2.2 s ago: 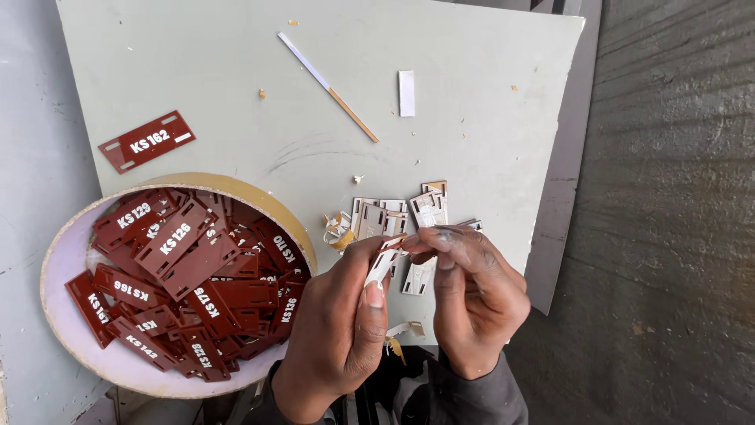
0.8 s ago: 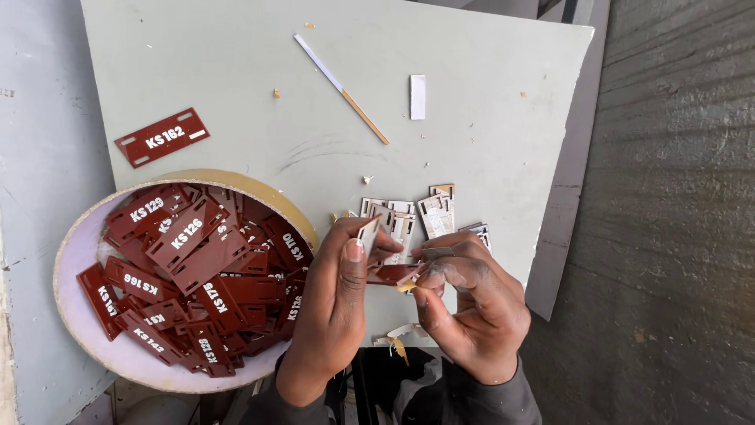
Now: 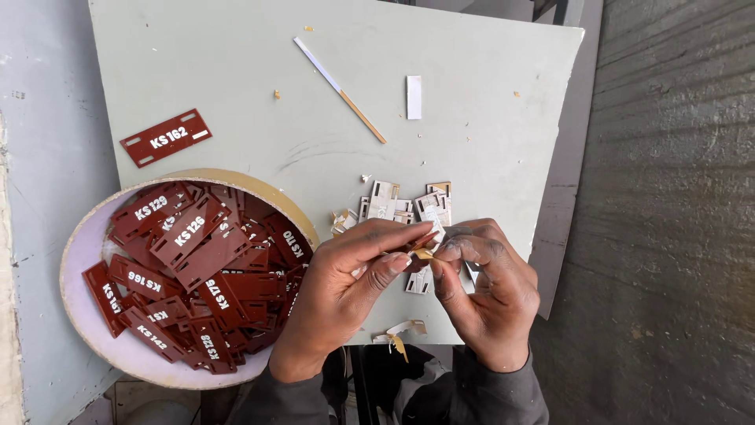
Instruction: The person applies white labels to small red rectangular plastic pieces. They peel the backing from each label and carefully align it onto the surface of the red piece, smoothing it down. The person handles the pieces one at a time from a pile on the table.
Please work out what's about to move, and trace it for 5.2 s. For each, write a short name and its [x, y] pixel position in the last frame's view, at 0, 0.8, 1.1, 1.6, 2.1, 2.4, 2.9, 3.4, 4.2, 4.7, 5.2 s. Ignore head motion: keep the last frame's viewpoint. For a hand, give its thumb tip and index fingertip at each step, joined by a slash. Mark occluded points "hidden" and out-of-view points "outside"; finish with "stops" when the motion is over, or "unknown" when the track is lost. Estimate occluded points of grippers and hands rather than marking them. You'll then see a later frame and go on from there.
red plastic tag marked KS 198: [422, 242] [385, 257] [394, 273] [387, 330] outside outside outside outside outside outside hidden
white and tan backing paper: [427, 249] [423, 294] [439, 300] [424, 313] outside outside outside hidden hidden hidden hidden
small gray metal blade: [467, 277] [468, 284] hidden hidden hidden hidden hidden hidden hidden outside outside
left hand: [406, 259]/[430, 225] [362, 257]/[394, 206] [366, 269]/[403, 216] [380, 354]/[378, 261] outside outside outside unknown
right hand: [438, 261]/[443, 260] [465, 326]/[466, 316] [497, 310]/[494, 298] [414, 380]/[457, 349] outside outside outside outside unknown

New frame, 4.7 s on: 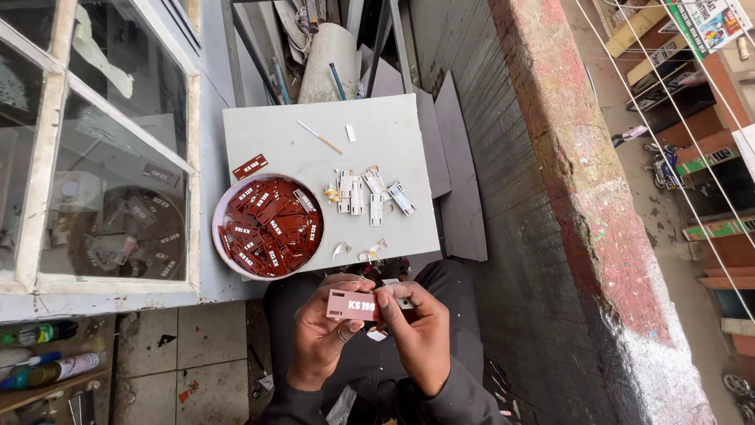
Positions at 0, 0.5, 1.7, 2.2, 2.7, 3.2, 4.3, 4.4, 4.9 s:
red plastic tag marked KS 198: [355, 306] [333, 268] [350, 309] [354, 314] [352, 315] [351, 317] stops
small gray metal blade: [399, 297] [401, 246] [369, 300] [370, 307] [368, 308] [373, 308] [360, 328] stops
left hand: [357, 322]/[357, 290] [334, 283]/[327, 257] [333, 312]/[349, 271] [334, 318]/[347, 275] [335, 320]/[349, 276] [335, 323]/[348, 278] [327, 323]/[340, 277] stops
right hand: [381, 297]/[378, 300] [409, 256]/[399, 238] [378, 303]/[373, 293] [382, 305]/[374, 299] [380, 304]/[373, 299] [385, 308]/[379, 302] [365, 339]/[361, 320] [370, 337]/[365, 315] [371, 344]/[365, 323]

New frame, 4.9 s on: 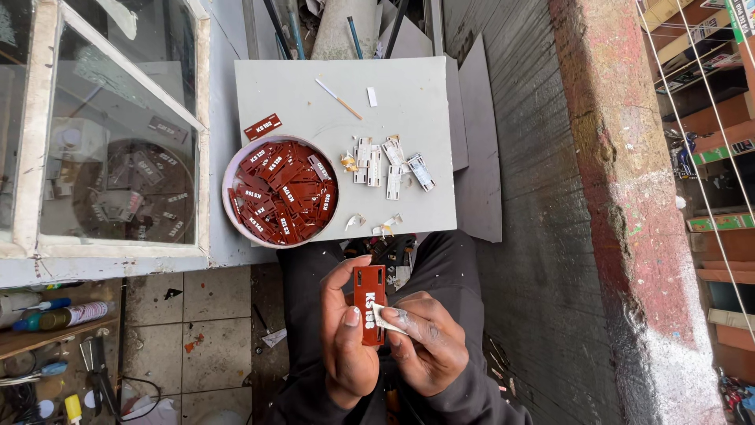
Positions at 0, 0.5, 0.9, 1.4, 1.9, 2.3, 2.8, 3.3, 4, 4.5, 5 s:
small gray metal blade: [388, 320] [396, 316] [393, 314] [403, 316] [403, 314] [402, 308] [400, 306] stops
left hand: [351, 314]/[364, 263] [356, 313]/[365, 259] [358, 311]/[370, 263] [366, 314]/[373, 264] [366, 311]/[376, 262] [363, 304]/[372, 259] [362, 306]/[369, 258] [362, 305]/[371, 257] [356, 305]/[362, 260] stops
right hand: [396, 336]/[390, 313] [413, 319]/[399, 306] [406, 315]/[397, 302] [403, 320]/[404, 308] [405, 313]/[404, 304] [400, 308]/[399, 301] [401, 305]/[398, 298] [399, 307]/[397, 297] [391, 308]/[389, 296] [383, 304]/[378, 294] [394, 305]/[394, 294]

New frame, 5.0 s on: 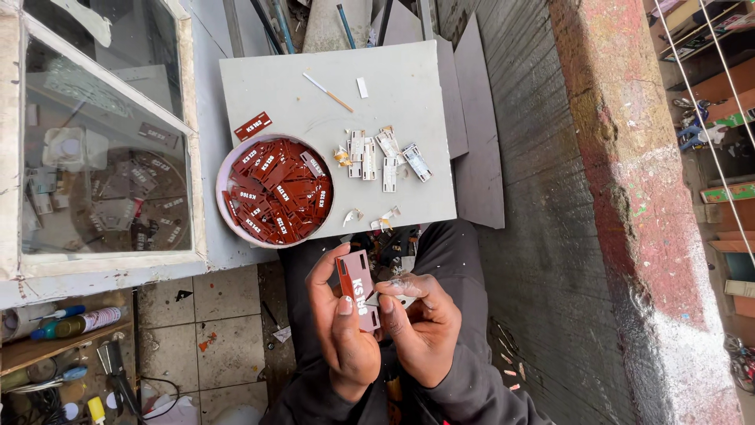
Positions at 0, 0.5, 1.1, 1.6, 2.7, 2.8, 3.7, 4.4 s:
small gray metal blade: [390, 297] [397, 295] [387, 297] [378, 306] [364, 323] [364, 324] [363, 324] [362, 330]
left hand: [345, 301]/[345, 250] [347, 301]/[342, 249] [342, 296]/[339, 238] [333, 300]/[352, 247] [304, 296]/[354, 248] [305, 297]/[354, 249] [309, 293]/[365, 252] [300, 303]/[361, 256]
right hand: [385, 302]/[386, 291] [395, 297]/[394, 284] [383, 298]/[383, 283] [368, 313]/[373, 296] [365, 337]/[357, 322] [366, 337]/[358, 324] [359, 337]/[359, 312] [360, 342]/[363, 326]

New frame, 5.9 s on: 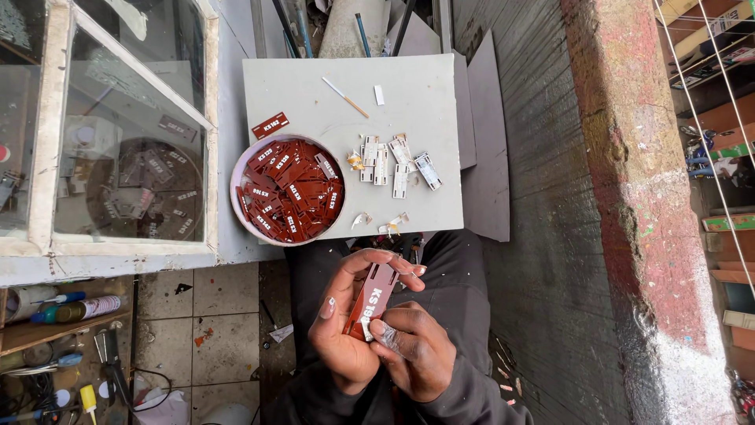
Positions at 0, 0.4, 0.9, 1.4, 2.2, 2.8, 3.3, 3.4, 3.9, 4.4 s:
red plastic tag marked KS 198: [372, 301] [370, 299] [374, 299] [362, 301] [304, 299] [337, 279] [336, 254] [338, 257] [336, 245] [311, 161]
small gray metal blade: [373, 331] [372, 327] [374, 325] [375, 322] [361, 322] [382, 292] [397, 278] [400, 277] [412, 282] [433, 278]
left hand: [331, 302]/[389, 265] [333, 299]/[388, 265] [332, 301]/[389, 261] [333, 297]/[385, 257] [304, 287]/[354, 246] [314, 278]/[368, 232] [352, 284]/[358, 220] [348, 286]/[364, 228] [329, 242]/[344, 231] [356, 179]/[344, 168]
right hand: [377, 347]/[378, 331] [379, 343]/[377, 327] [377, 342]/[379, 325] [381, 337]/[382, 322] [355, 330]/[359, 318] [379, 301]/[383, 284] [411, 290]/[395, 275] [416, 288]/[399, 274] [423, 286]/[406, 277] [448, 281]/[429, 275]

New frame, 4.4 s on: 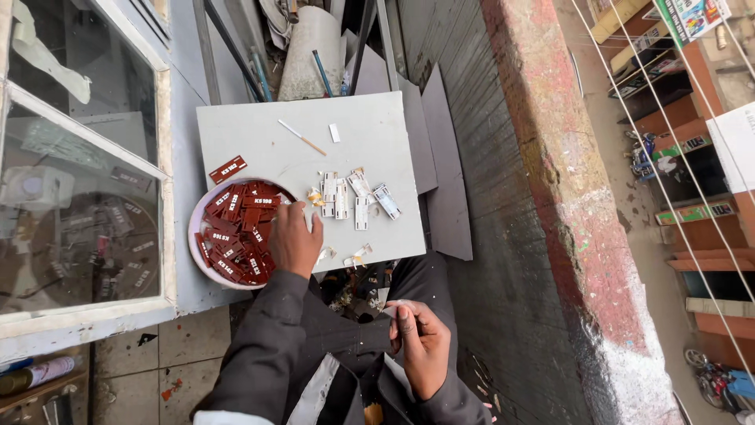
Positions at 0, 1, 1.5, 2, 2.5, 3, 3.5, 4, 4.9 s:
small gray metal blade: [390, 311] [410, 307] [388, 316] [386, 336] [396, 354] stops
red plastic tag covered in white paper: [329, 187] [320, 198] [355, 314] [357, 363] [359, 373] [359, 373] [359, 370] stops
left hand: [315, 215]/[303, 206] [316, 203]/[314, 199] [336, 307]/[383, 299] [364, 355]/[369, 349] [369, 366]/[372, 361] [368, 364]/[372, 362] [369, 364]/[373, 361] [369, 364]/[373, 363] [368, 359]/[374, 357]
right hand: [404, 311]/[387, 307] [422, 310]/[411, 302] [403, 318]/[391, 310] [392, 336]/[389, 332] [384, 355]/[385, 351] stops

